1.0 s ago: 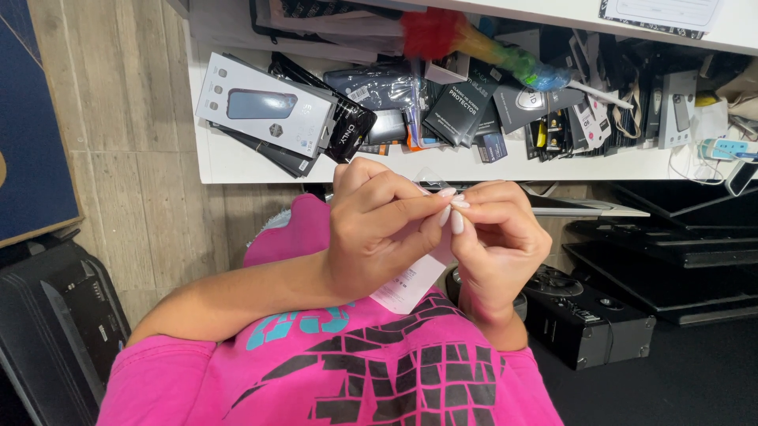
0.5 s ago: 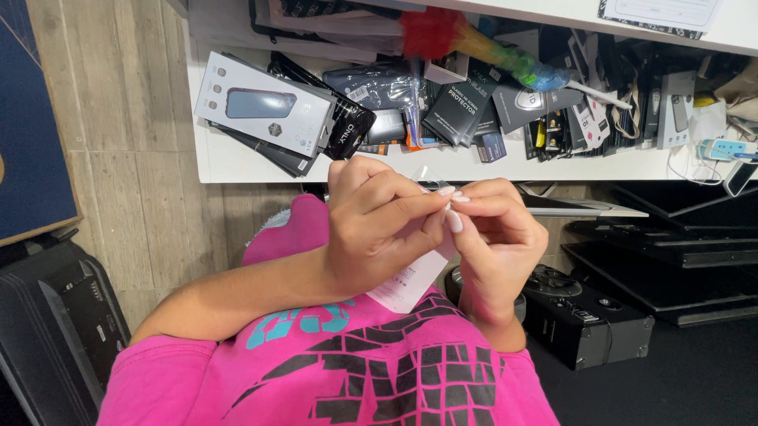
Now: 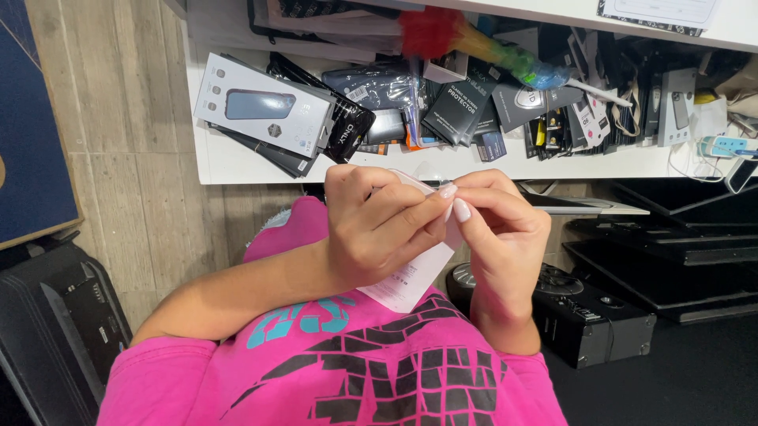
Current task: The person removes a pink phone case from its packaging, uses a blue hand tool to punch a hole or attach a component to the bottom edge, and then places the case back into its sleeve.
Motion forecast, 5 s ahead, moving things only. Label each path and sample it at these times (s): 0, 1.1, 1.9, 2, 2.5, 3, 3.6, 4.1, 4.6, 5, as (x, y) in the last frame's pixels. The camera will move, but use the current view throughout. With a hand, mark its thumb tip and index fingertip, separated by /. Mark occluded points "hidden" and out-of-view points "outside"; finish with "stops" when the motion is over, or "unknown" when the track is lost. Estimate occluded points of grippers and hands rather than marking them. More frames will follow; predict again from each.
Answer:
pink phone case in clear packaging with white backing: (400, 251) (409, 242) (366, 120) (364, 118) (355, 103) (400, 153) (393, 210) (410, 219) (404, 224) (404, 227)
left hand: (443, 198)/(450, 192) (454, 205)/(457, 189) (426, 160)/(434, 143) (426, 152)/(434, 129) (416, 144)/(450, 125) (419, 153)/(442, 116) (419, 176)/(414, 137) (415, 186)/(422, 181) (413, 218)/(419, 171) (413, 209)/(420, 166)
right hand: (455, 201)/(446, 197) (468, 201)/(458, 196) (435, 154)/(427, 150) (435, 144)/(426, 144) (460, 124)/(465, 128) (456, 142)/(447, 116) (441, 162)/(442, 159) (443, 170)/(443, 170) (446, 171)/(446, 171) (443, 175)/(439, 181)

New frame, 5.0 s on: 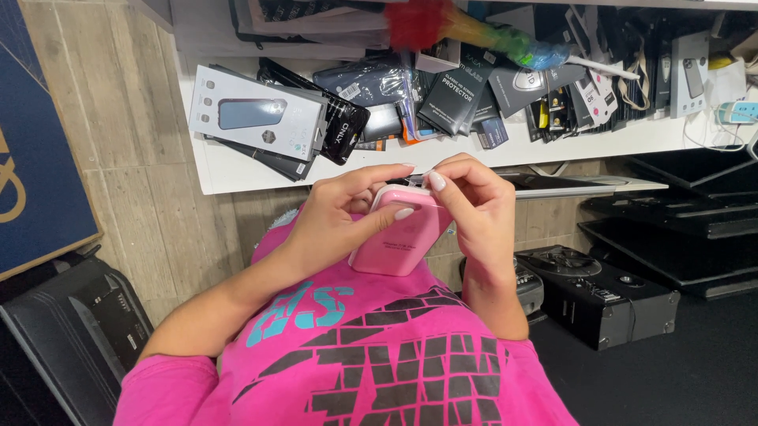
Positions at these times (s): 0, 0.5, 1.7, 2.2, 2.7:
left hand: (404, 213)/(408, 171) (411, 207)/(418, 179) (404, 209)/(406, 180) (405, 211)/(405, 184) (420, 201)/(423, 184)
right hand: (433, 177)/(429, 183) (440, 180)/(432, 189) (418, 200)/(430, 163) (426, 181)/(416, 186) (449, 173)/(437, 190)

